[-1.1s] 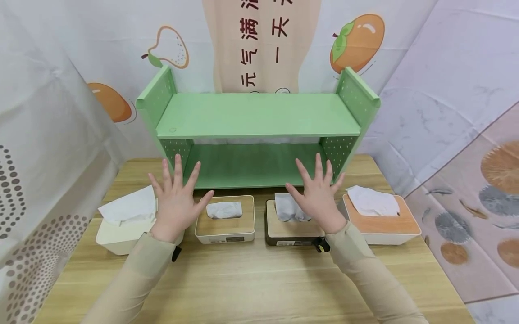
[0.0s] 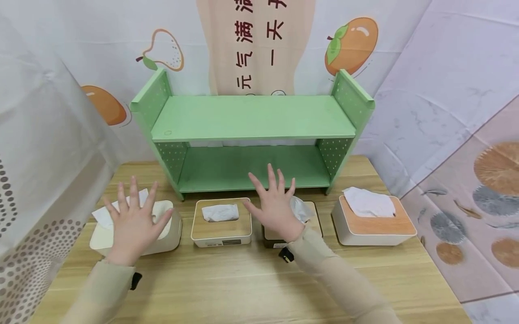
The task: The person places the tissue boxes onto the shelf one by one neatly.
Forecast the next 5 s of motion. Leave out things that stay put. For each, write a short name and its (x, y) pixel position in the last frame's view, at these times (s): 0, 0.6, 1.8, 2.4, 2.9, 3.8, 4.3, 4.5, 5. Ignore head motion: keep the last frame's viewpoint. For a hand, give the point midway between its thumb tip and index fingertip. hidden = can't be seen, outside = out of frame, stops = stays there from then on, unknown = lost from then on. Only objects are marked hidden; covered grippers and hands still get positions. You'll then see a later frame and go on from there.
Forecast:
cream tissue box: (136, 232) (136, 232) (136, 232) (134, 231) (135, 230) (135, 216) (148, 210) (155, 207) (171, 201)
left hand: (159, 197) (110, 220) (98, 237) (102, 237) (106, 240) (100, 232) (110, 231) (115, 227) (134, 217)
right hand: (243, 187) (201, 207) (157, 239) (152, 234) (153, 237) (154, 227) (168, 222) (175, 219) (194, 214)

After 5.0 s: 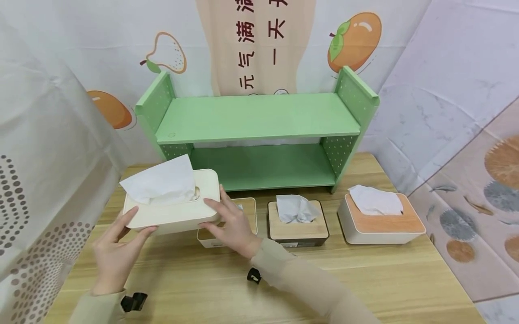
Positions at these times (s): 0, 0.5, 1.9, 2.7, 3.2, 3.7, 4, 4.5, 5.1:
cream tissue box: (171, 202) (190, 189) (216, 135) (213, 121) (214, 115) (212, 113) (212, 110) (211, 106) (211, 104)
left hand: (141, 219) (155, 210) (182, 149) (182, 125) (180, 113) (180, 106) (180, 103) (179, 99) (179, 95)
right hand: (199, 215) (219, 202) (243, 148) (238, 127) (237, 115) (235, 110) (234, 106) (233, 101) (233, 97)

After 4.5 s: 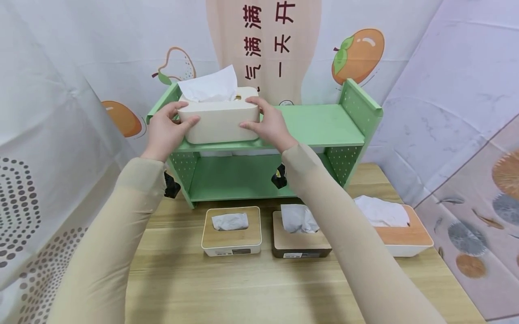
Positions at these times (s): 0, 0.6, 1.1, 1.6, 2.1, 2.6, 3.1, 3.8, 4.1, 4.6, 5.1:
left hand: (189, 108) (189, 105) (189, 102) (186, 98) (191, 118) (208, 159) (221, 188) (217, 209) (215, 217) (220, 227) (220, 230)
right hand: (240, 110) (240, 107) (239, 105) (244, 104) (244, 118) (244, 162) (250, 197) (253, 220) (249, 227) (243, 230) (239, 234)

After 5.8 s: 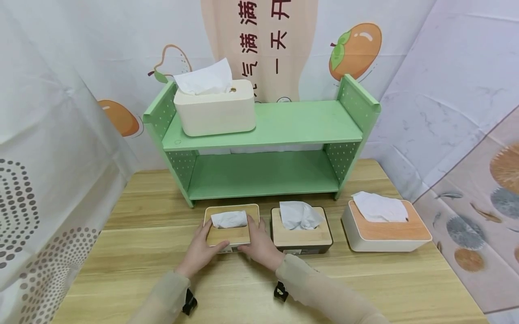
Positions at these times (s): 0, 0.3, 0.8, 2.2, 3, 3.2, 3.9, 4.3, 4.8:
white tissue box with bamboo lid: (231, 228) (231, 228) (230, 228) (234, 195) (254, 173) (261, 168) (282, 150) (293, 138) (296, 139)
left hand: (217, 230) (217, 231) (215, 231) (212, 210) (229, 190) (235, 184) (252, 166) (263, 151) (270, 146)
right hand: (240, 232) (240, 233) (239, 232) (250, 202) (273, 183) (279, 178) (302, 159) (312, 147) (315, 143)

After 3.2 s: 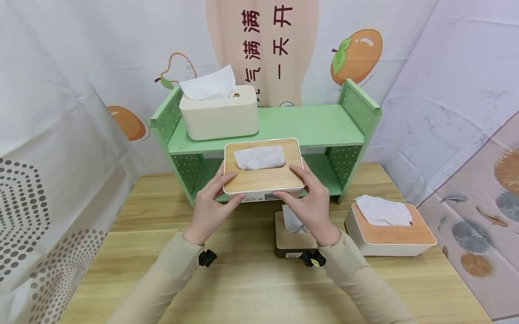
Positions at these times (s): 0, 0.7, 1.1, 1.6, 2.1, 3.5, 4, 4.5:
white tissue box with bamboo lid: (264, 170) (283, 152) (294, 141) (298, 142) (303, 132) (300, 114) (299, 111) (300, 109)
left hand: (238, 186) (254, 169) (266, 154) (272, 150) (281, 138) (282, 115) (281, 111) (280, 110)
right hand: (281, 181) (303, 162) (314, 150) (317, 146) (320, 135) (320, 112) (319, 109) (318, 107)

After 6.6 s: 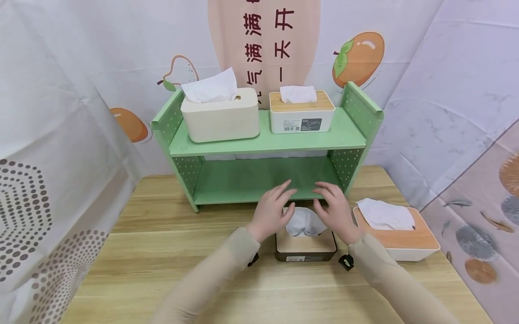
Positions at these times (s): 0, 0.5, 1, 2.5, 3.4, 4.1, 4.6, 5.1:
dark brown tissue box with wooden lid: (306, 238) (306, 238) (305, 236) (305, 236) (304, 236) (301, 232) (291, 227) (271, 224)
left hand: (294, 197) (287, 212) (282, 220) (288, 238) (287, 240) (283, 237) (274, 232) (253, 229)
right hand: (314, 196) (317, 216) (323, 219) (319, 241) (320, 241) (316, 237) (307, 232) (283, 229)

